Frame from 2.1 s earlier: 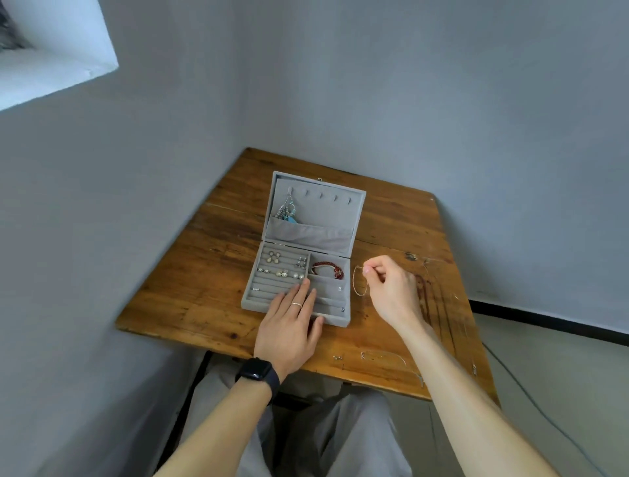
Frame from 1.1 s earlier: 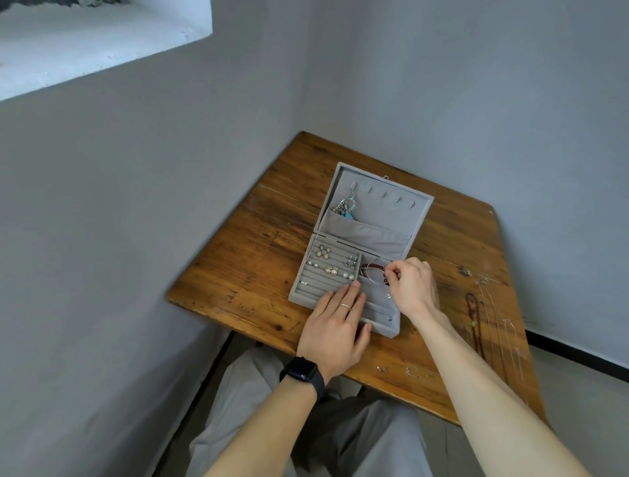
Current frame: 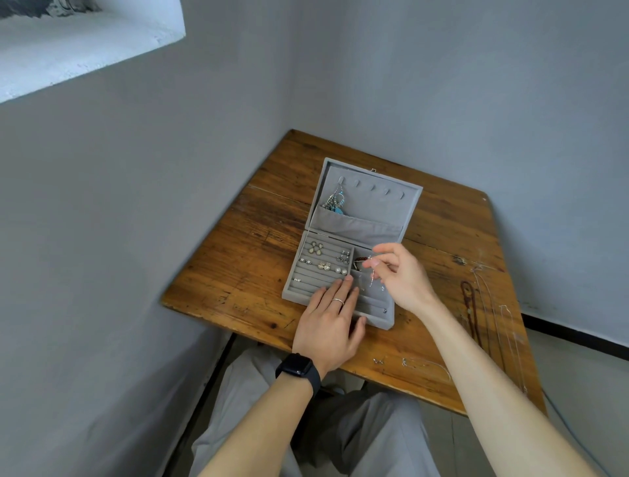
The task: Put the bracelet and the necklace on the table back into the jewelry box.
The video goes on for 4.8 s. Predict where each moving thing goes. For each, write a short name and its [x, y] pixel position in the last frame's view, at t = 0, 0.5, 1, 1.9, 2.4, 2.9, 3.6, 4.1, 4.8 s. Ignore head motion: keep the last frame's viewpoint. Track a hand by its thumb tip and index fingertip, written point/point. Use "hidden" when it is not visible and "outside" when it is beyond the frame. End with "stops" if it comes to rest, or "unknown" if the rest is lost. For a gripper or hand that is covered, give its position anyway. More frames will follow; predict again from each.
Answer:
silver bangle bracelet: [374, 272] [366, 276] [371, 290] stops
thin silver chain necklace: [462, 323] [462, 323] [462, 323] [462, 323] [462, 323] [472, 344] [487, 344] [432, 289] [383, 230]
left hand: [361, 315]/[351, 288] [362, 314]/[350, 289] [361, 316]/[355, 289] [369, 322]/[365, 290] [447, 344]/[445, 317] [457, 341]/[443, 334] [503, 316]/[502, 323] [443, 248]/[439, 260] [389, 166]/[384, 180]
right hand: [374, 260]/[371, 253] [376, 275]/[367, 272] [380, 293]/[375, 287] [443, 379]/[452, 367] [459, 398]/[470, 393] [488, 375]/[488, 379] [505, 373]/[511, 360] [454, 352]/[451, 342] [406, 274]/[404, 266]

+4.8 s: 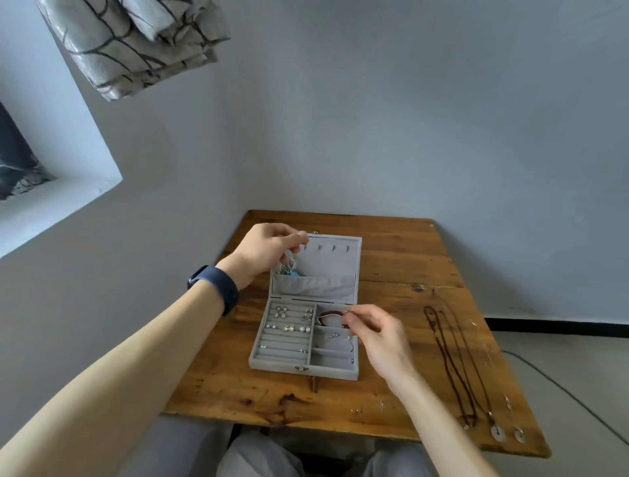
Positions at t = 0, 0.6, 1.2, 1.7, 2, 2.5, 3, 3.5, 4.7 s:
thin silver chain necklace: [323, 281] [307, 240] [310, 252] [308, 250] [307, 253] [304, 256] stops
left hand: [304, 231]/[305, 242] [295, 205]/[296, 209] [305, 231]/[304, 234] [301, 231]/[298, 233] [299, 233]/[296, 233] [299, 237]/[296, 230] [305, 244]/[302, 242] [292, 246]/[296, 235] [294, 242]/[304, 224]
right hand: [348, 317]/[345, 310] [325, 262]/[321, 257] [318, 257]/[315, 249] [317, 242]/[318, 244] [316, 242]/[318, 246] [312, 247]/[316, 249] [311, 242]/[310, 243] [316, 254]/[315, 256] [326, 288]/[323, 271]

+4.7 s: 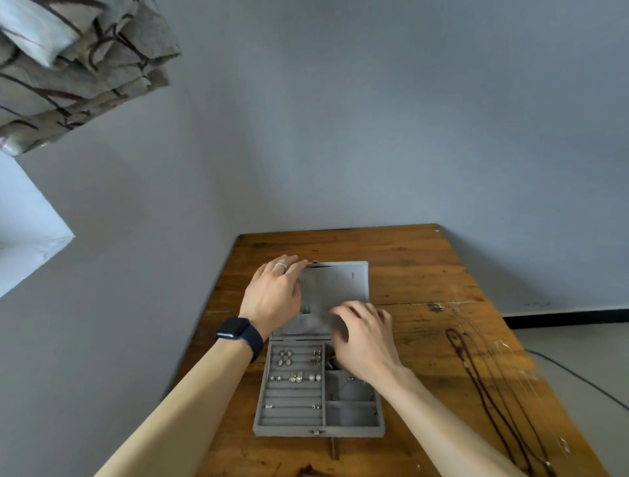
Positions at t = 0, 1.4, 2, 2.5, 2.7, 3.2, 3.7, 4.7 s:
thick red-brown cord necklace: [484, 394] [508, 436] [533, 469] [485, 446] [440, 420] [325, 361] [299, 280] [331, 288]
left hand: [293, 280]/[303, 256] outside/[486, 476] outside [445, 365]/[445, 369] [389, 337]/[394, 344] [256, 303]/[260, 325] [238, 228]/[243, 238] [326, 252]/[327, 255]
right hand: [336, 331]/[330, 309] outside outside outside outside [405, 409]/[401, 400] [354, 312]/[350, 303] [335, 273]/[332, 260]

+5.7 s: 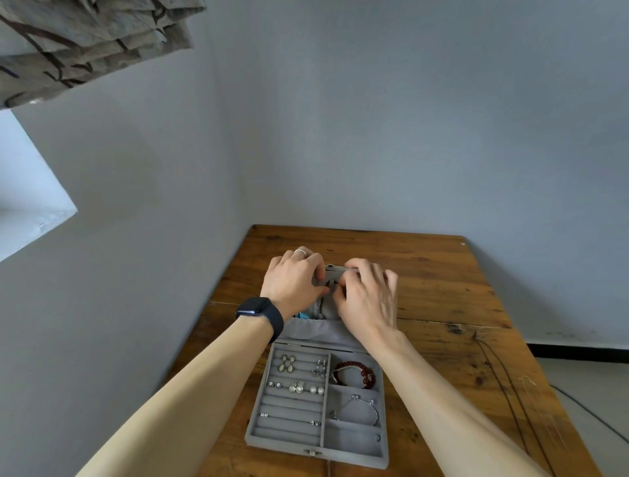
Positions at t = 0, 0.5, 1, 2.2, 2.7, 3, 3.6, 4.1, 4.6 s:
thin dark cord necklace with round pendant: [509, 396] [509, 396] [509, 396] [509, 396] [511, 412] [509, 410] [508, 435] [453, 429] [384, 396]
left hand: [330, 282]/[322, 272] [324, 286]/[321, 261] [318, 284]/[323, 255] outside/[489, 465] outside/[489, 469] outside/[490, 472] outside [471, 383]/[477, 398] [329, 352]/[326, 358]
right hand: [342, 292]/[346, 289] [361, 334]/[359, 309] [347, 341]/[345, 321] outside outside outside outside outside outside

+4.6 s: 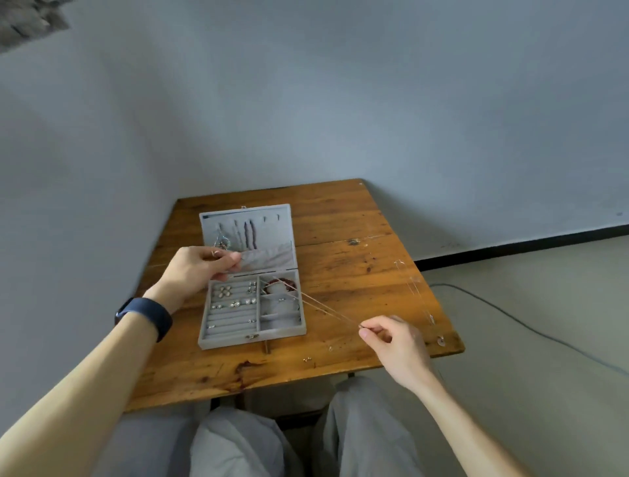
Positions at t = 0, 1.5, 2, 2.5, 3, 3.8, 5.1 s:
thin dark cord necklace with round pendant: [305, 297] [248, 212] [272, 213] [264, 219] [260, 219] [258, 237] [265, 233]
left hand: [239, 252]/[239, 259] [240, 162]/[240, 169] [258, 167]/[258, 171] [254, 194]/[254, 196] [235, 183]/[237, 186] [251, 209]/[251, 210] [257, 209]/[251, 209]
right hand: [363, 332]/[361, 329] [266, 242]/[266, 245] [272, 239]/[270, 230] [266, 216]/[266, 216] [265, 222]/[269, 222] [259, 246]/[261, 235] [271, 212]/[274, 213]

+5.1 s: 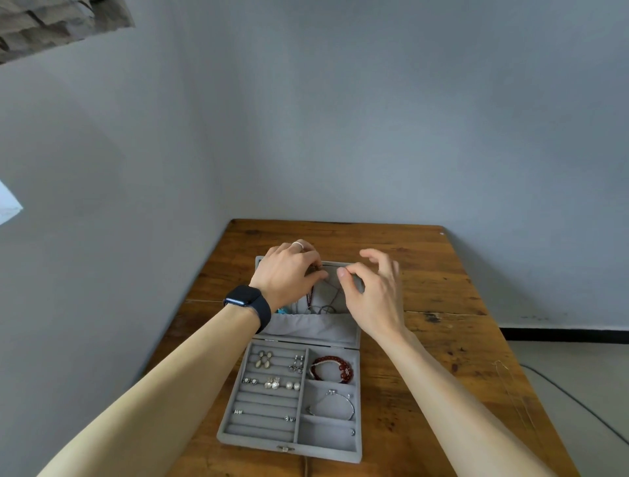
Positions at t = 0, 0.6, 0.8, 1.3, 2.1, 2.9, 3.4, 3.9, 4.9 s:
silver chain necklace with pendant: [520, 406] [520, 406] [520, 406] [520, 406] [520, 406] [520, 406] [520, 406] [520, 406] [520, 430]
left hand: [326, 267]/[318, 263] [315, 269]/[318, 259] [316, 274]/[319, 264] [324, 275]/[323, 271] [325, 292]/[316, 290] [306, 288]/[317, 272] [361, 408]/[372, 370] outside/[397, 455] outside/[404, 452]
right hand: [343, 273]/[345, 274] [333, 284]/[339, 285] [334, 293]/[339, 293] [352, 308]/[351, 301] [337, 316]/[332, 304] [360, 339]/[354, 314] [422, 443]/[416, 407] outside outside

